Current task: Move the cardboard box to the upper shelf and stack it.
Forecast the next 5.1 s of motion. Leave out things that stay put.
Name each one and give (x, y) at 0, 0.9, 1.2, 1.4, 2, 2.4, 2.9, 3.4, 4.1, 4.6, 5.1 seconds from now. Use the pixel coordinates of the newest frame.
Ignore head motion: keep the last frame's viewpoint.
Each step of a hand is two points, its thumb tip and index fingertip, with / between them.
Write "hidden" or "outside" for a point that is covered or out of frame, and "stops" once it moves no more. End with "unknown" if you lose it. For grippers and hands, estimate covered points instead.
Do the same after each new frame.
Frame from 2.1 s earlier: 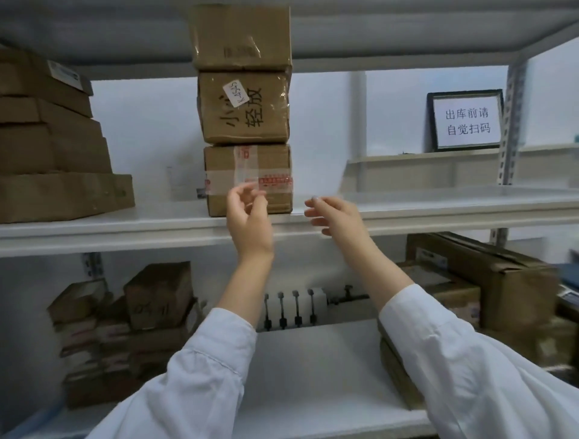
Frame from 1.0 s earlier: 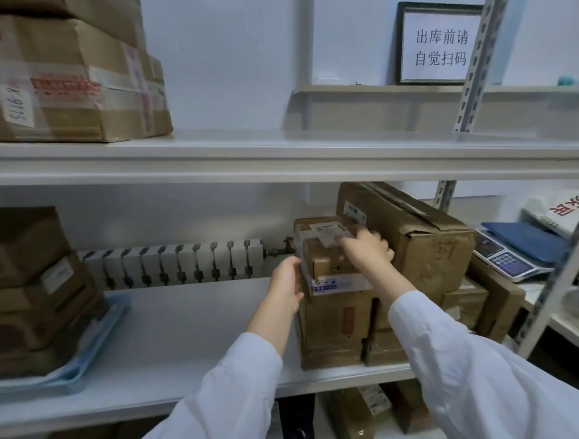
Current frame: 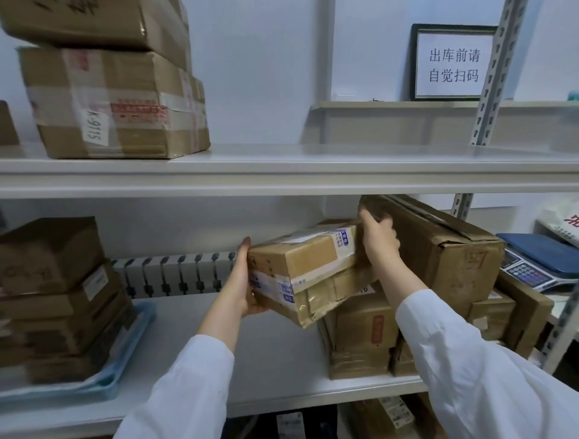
cardboard box with blue-printed tape: (309, 272) (250, 198) (222, 106) (208, 79) (243, 121) (233, 119) (228, 120) stops
cardboard box with red airplane print: (362, 321) (362, 321) (362, 321) (362, 321) (362, 321) (362, 321) (362, 321) (362, 321) (357, 306) (336, 286) (318, 269)
left hand: (251, 236)/(276, 266) (146, 162)/(205, 189) (74, 110)/(151, 126) (63, 76)/(134, 85) (209, 119)/(172, 121) (180, 146)/(166, 124) (194, 153)/(165, 136) (295, 232)/(274, 229) (342, 287)/(353, 295) (312, 272)/(329, 294) (252, 256)/(294, 290)
right hand: (360, 207)/(381, 212) (339, 141)/(325, 189) (358, 51)/(329, 90) (316, 40)/(309, 52) (253, 108)/(269, 89) (247, 116)/(260, 110) (285, 125)/(285, 122) (335, 233)/(337, 227) (358, 274)/(364, 281) (365, 247)/(366, 245) (361, 216)/(376, 230)

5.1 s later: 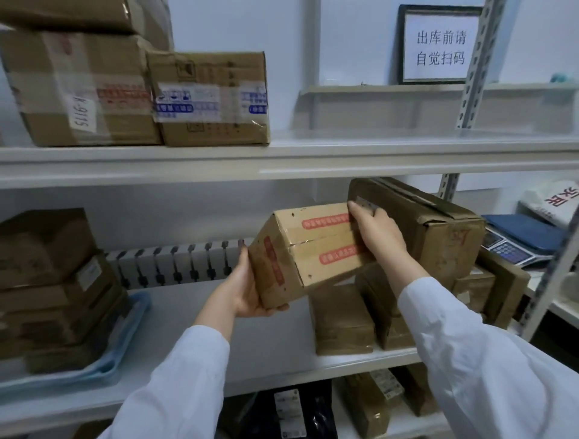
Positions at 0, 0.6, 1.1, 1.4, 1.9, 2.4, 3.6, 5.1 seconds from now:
cardboard box with red airplane print: (309, 252) (299, 223) (271, 103) outside outside (234, 8) (206, 13) (206, 13)
left hand: (244, 241)/(287, 272) (211, 198)/(260, 216) (138, 108)/(193, 107) outside outside outside (159, 42)/(134, 22) (326, 303)/(328, 310)
right hand: (349, 198)/(364, 212) (342, 158)/(362, 192) outside outside outside outside (267, 53)/(274, 48) (347, 292)/(348, 302)

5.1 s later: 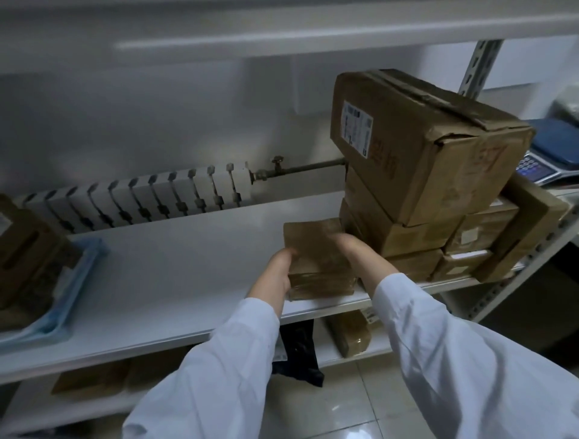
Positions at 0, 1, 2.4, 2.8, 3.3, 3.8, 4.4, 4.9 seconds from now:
flat taped cardboard box with shipping label: (318, 257) (240, 204) hidden hidden hidden hidden hidden hidden
left hand: (297, 249)/(301, 255) (167, 188)/(213, 217) unknown
right hand: (325, 233)/(327, 243) (276, 141)/(303, 148) unknown

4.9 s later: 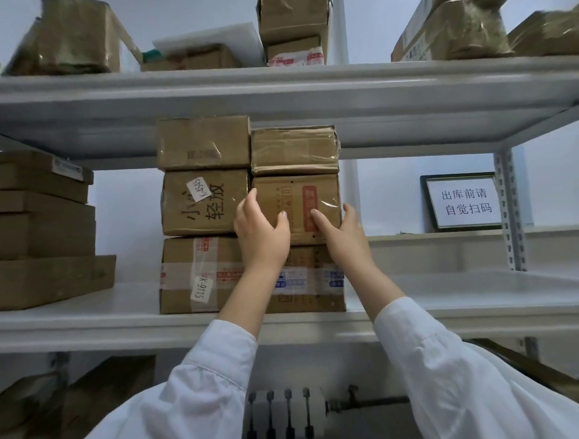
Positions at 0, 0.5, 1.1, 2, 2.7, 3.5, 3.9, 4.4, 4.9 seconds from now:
long cardboard box with red characters: (525, 362) (525, 362) (525, 362) (561, 412) (570, 412) outside outside outside (562, 400)
left hand: (280, 209)/(253, 186) (294, 262)/(261, 239) (316, 304)/(314, 293) (498, 388)/(508, 392) (495, 369)/(511, 406) (417, 395)/(428, 435) (410, 388)/(425, 429) (405, 393)/(417, 434) (380, 356)/(424, 384)
right hand: (309, 208)/(339, 199) (312, 264)/(325, 254) (355, 304)/(349, 310) (547, 373)/(550, 354) (550, 359)/(537, 362) (569, 356)/outside outside (570, 369)/outside (559, 310)/outside

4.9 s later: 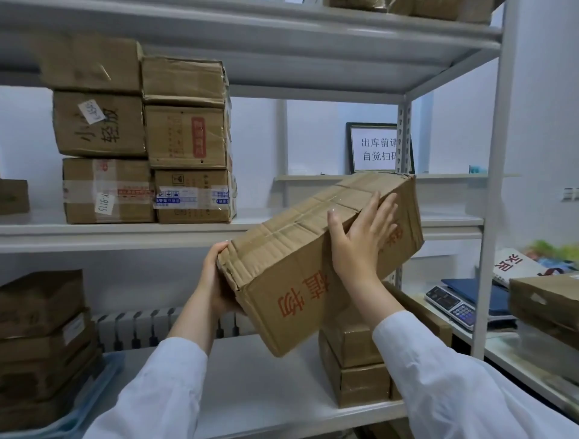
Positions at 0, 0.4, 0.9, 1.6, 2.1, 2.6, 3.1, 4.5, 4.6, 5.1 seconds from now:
long cardboard box with red characters: (321, 258) (289, 195) (282, 185) (268, 186) (269, 186) (273, 202) stops
pair of small brown cardboard boxes: (356, 358) (356, 358) (356, 358) (356, 358) (356, 358) (356, 358) (355, 348) (332, 357) stops
left hand: (236, 246)/(257, 259) (212, 205)/(235, 215) (234, 184)/(246, 190) (257, 200)/(244, 194) (263, 205)/(247, 197) (267, 248)/(257, 249) (324, 294)/(323, 298) (328, 330)/(328, 345) (327, 330)/(327, 348) (323, 331)/(325, 356)
right hand: (331, 208)/(381, 187) (288, 198)/(321, 173) (296, 202)/(314, 189) (292, 212)/(292, 191) (297, 217)/(292, 201) (318, 234)/(310, 239) (357, 291)/(362, 291) (366, 331)/(372, 353) (365, 334)/(372, 357) (360, 333)/(353, 349)

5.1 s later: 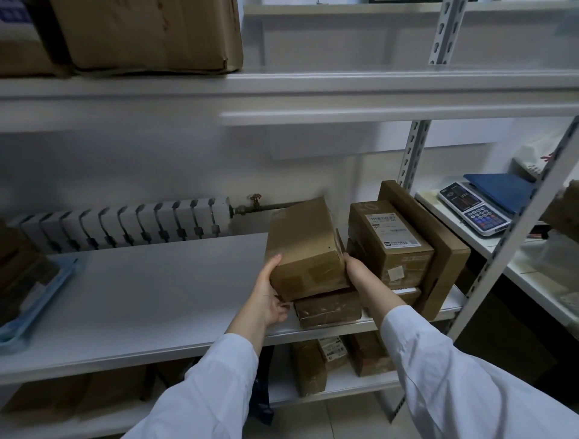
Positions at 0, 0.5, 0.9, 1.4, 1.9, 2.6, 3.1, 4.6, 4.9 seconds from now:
pair of small brown cardboard boxes: (310, 264) (306, 271) (298, 284) (279, 285) (293, 290) (360, 325) (379, 361) hidden hidden
left hand: (285, 254)/(291, 278) (281, 257)/(288, 283) (257, 268)/(272, 285) (234, 270)/(252, 278) (231, 292)/(265, 292) (271, 314)/(319, 307) (248, 370)/(315, 325) unknown
right hand: (340, 252)/(330, 268) (346, 258)/(337, 280) (328, 255)/(331, 268) (331, 254)/(335, 262) (325, 249)/(341, 243) (371, 237)/(397, 246) (377, 279)/(384, 250) unknown

